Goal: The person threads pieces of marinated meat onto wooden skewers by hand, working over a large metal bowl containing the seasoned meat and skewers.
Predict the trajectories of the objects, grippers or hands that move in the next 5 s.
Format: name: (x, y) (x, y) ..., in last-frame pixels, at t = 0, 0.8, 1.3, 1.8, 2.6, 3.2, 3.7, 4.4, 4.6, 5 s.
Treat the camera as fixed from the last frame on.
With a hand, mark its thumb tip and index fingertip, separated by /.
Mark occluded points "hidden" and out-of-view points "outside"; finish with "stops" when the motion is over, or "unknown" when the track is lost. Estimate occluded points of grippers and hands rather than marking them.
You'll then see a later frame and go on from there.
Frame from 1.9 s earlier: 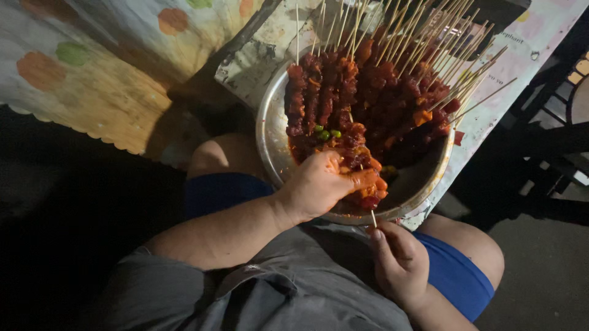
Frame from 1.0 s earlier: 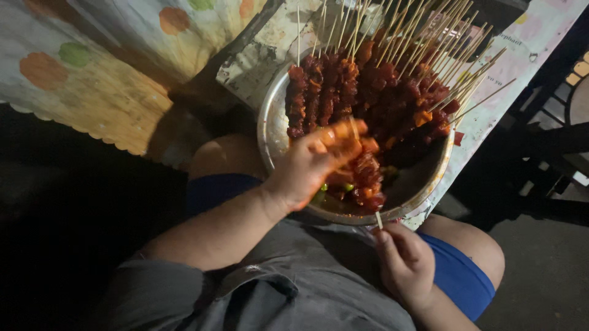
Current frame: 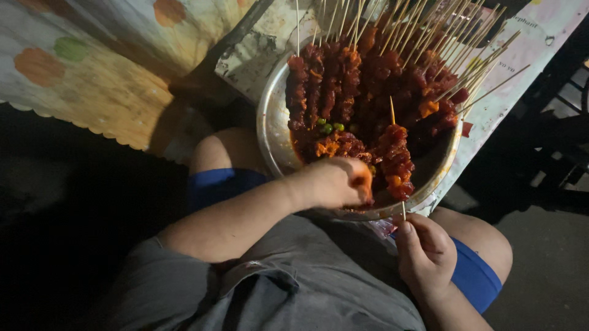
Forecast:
wooden skewer loaded with meat: (397, 162) (404, 161) (404, 163) (403, 163) (404, 163) (406, 162) (405, 163) (405, 164) (404, 164) (380, 167)
left hand: (361, 194)/(360, 194) (334, 183)/(339, 178) (353, 191)/(352, 185) (355, 181)/(372, 178) (351, 147)/(351, 137) (350, 173)/(352, 167) (328, 168)/(348, 161) (344, 153)/(338, 146) (347, 136)/(350, 133) (338, 117)/(351, 111)

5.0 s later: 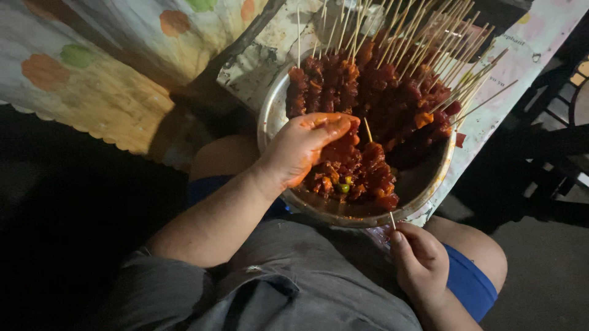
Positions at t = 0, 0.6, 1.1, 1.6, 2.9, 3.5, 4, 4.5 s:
wooden skewer loaded with meat: (378, 175) (380, 174) (363, 181) (364, 182) (369, 181) (369, 184) (367, 176) (370, 168)
piece of marinated meat: (342, 143) (346, 138) (332, 127) (335, 134) (347, 144) (347, 150) (352, 144) (361, 135)
left hand: (339, 125)/(351, 119) (348, 140)/(358, 124) (325, 109)/(341, 104) (339, 123)/(348, 115) (349, 149)/(353, 139) (354, 153)/(360, 145) (365, 168)/(376, 162) (377, 178)/(383, 163)
right hand: (397, 237)/(393, 229) (397, 236)/(391, 231) (388, 243)/(386, 233) (386, 242)/(384, 233) (388, 238)/(384, 233) stops

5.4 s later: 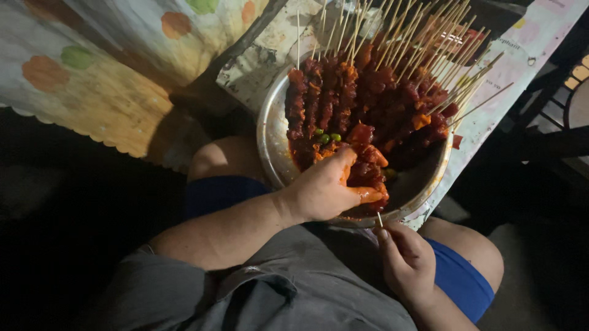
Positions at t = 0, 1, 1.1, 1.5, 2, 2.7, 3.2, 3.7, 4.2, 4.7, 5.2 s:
wooden skewer loaded with meat: (368, 167) (300, 101) (290, 99) stops
wooden skewer: hidden hidden hidden hidden hidden hidden (494, 87) (488, 93) (510, 86) (534, 115) (361, 179)
left hand: (380, 195)/(382, 166) (308, 115)/(299, 112) (293, 111)/(280, 109) (291, 102)/(283, 78) (330, 163)/(326, 148) (343, 191)/(357, 160) (344, 191)/(358, 160) (345, 191)/(358, 159) (344, 190)/(357, 160) (345, 188)/(357, 158) (353, 143)/(362, 151)
right hand: (382, 233)/(379, 228) (421, 241)/(388, 228) (422, 241)/(394, 228) (423, 244)/(398, 229) (483, 218)/(459, 215) (462, 114)/(469, 121) (459, 119)/(460, 128) (455, 118)/(456, 130) (493, 115)/(484, 118) (498, 158)/(493, 155) (388, 255)/(377, 252)

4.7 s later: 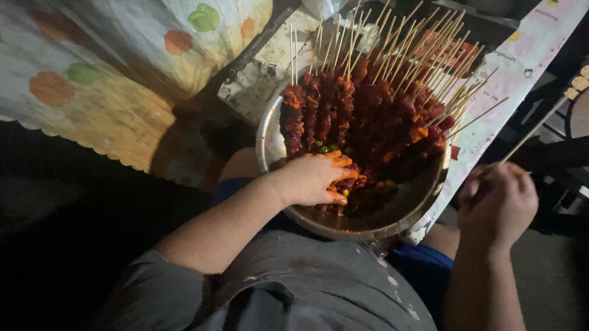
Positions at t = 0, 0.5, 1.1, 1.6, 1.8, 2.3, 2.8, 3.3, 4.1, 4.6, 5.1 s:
wooden skewer: (532, 131) (360, 192) (419, 210) (431, 198) (423, 195) (435, 194) (402, 191) (399, 190) (386, 190) (390, 192) (385, 193)
left hand: (344, 201)/(356, 171) (349, 158)/(358, 165) (346, 218)/(355, 172) (318, 199)/(322, 186) (358, 210)/(381, 193) (307, 183)/(310, 180) (339, 172)/(343, 170) (340, 169)/(342, 167) (337, 150)/(342, 144) (329, 161)/(333, 135) (329, 152)/(343, 133)
right hand: (498, 173)/(492, 169) (388, 271)/(376, 267) (415, 258)/(403, 246) (420, 244)/(407, 235) (413, 239)/(402, 230) (420, 241)/(413, 231) (407, 247)/(398, 237) (404, 244)/(394, 236) (395, 242)/(389, 233) stops

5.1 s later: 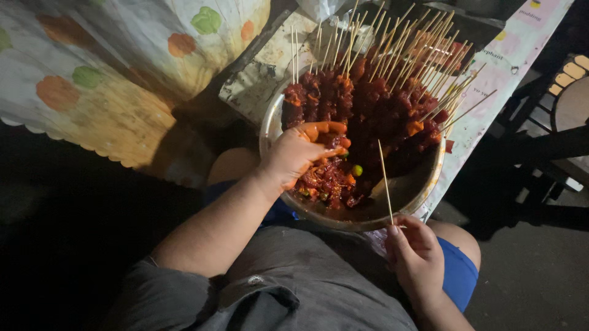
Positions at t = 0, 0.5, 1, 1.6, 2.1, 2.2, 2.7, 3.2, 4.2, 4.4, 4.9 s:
wooden skewer: (386, 183) (372, 188) (361, 188) (367, 190) (367, 191) (367, 191) (368, 192) (370, 193) (384, 182) stops
piece of marinated meat: (332, 142) (340, 134) (342, 149) (349, 156) (352, 158) (352, 160) (356, 164) (366, 177) (385, 189) stops
left hand: (333, 144)/(345, 126) (346, 136)/(351, 133) (344, 129)/(349, 130) (356, 146)/(362, 146) (352, 140)/(367, 142) (355, 144)/(368, 143) (351, 146)/(369, 151) (368, 163)/(382, 166) (327, 201)/(332, 204) (327, 196)/(328, 196) (343, 168)/(348, 158)
right hand: (397, 229)/(394, 220) (384, 236)/(378, 227) (375, 236)/(371, 228) (377, 235)/(375, 227) (376, 236)/(374, 228) (376, 237)/(374, 228) (377, 236)/(376, 228) (379, 238)/(376, 231) (392, 233)/(389, 226) stops

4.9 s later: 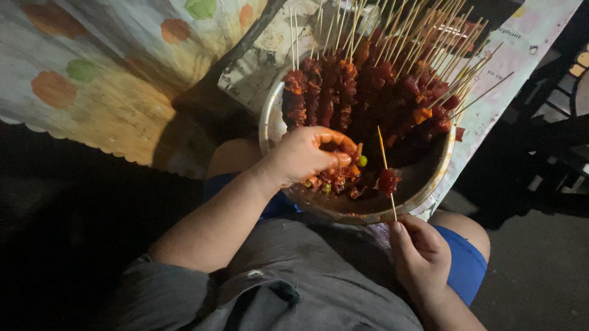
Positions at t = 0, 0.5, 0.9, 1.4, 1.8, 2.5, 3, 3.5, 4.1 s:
wooden skewer: (387, 174) (370, 177) (364, 180) (368, 182) (372, 187) (395, 171) (399, 170) stops
piece of marinated meat: (388, 181) (372, 186) (366, 187) (368, 189) (374, 193) (397, 181) stops
piece of marinated meat: (350, 156) (340, 136) (340, 140) (352, 149) (365, 173) (394, 162) (399, 160) stops
left hand: (345, 160)/(351, 150) (336, 119)/(346, 115) (340, 124)/(346, 119) (351, 138)/(362, 137) (365, 157)/(375, 159) (354, 156)/(355, 151) (351, 199)/(350, 198) (347, 169)/(362, 167) (347, 193)/(347, 197)
right hand: (396, 228)/(393, 220) (387, 231)/(385, 220) (382, 231)/(380, 219) (383, 232)/(381, 221) (385, 233)/(384, 227) (402, 226)/(400, 218) stops

